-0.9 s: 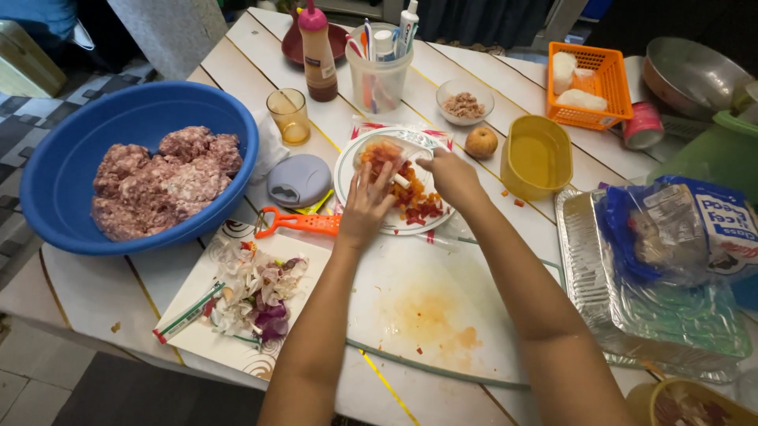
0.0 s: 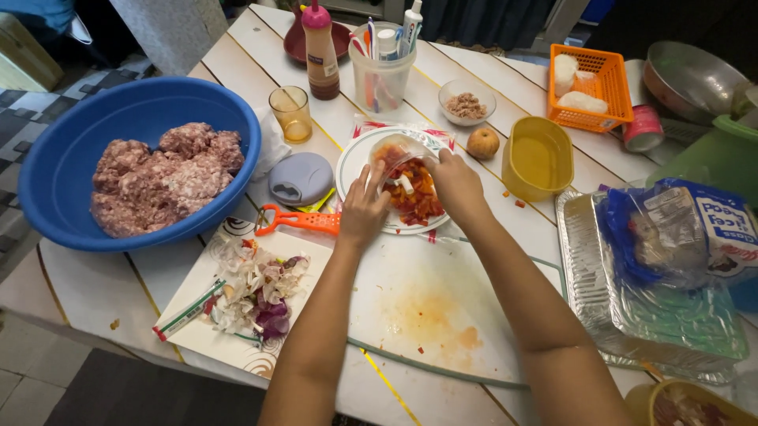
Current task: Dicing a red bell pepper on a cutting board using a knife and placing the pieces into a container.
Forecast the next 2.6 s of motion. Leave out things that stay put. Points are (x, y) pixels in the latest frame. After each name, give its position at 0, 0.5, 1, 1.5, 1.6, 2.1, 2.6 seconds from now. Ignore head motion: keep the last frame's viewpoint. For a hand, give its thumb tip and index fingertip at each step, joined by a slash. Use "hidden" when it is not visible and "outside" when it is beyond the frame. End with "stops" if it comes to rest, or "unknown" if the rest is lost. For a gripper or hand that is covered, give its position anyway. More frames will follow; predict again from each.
left hand: (390, 193)/(383, 200) (389, 189)/(370, 166) (393, 181)/(404, 135) (393, 168)/(395, 136) (393, 168)/(395, 135) (395, 166)/(393, 135) (388, 166)/(390, 132)
right hand: (439, 176)/(422, 164) (452, 187)/(432, 170) (448, 180)/(429, 159) (447, 186)/(425, 164) (435, 183)/(424, 167) (445, 192)/(424, 174) (438, 191)/(424, 176)

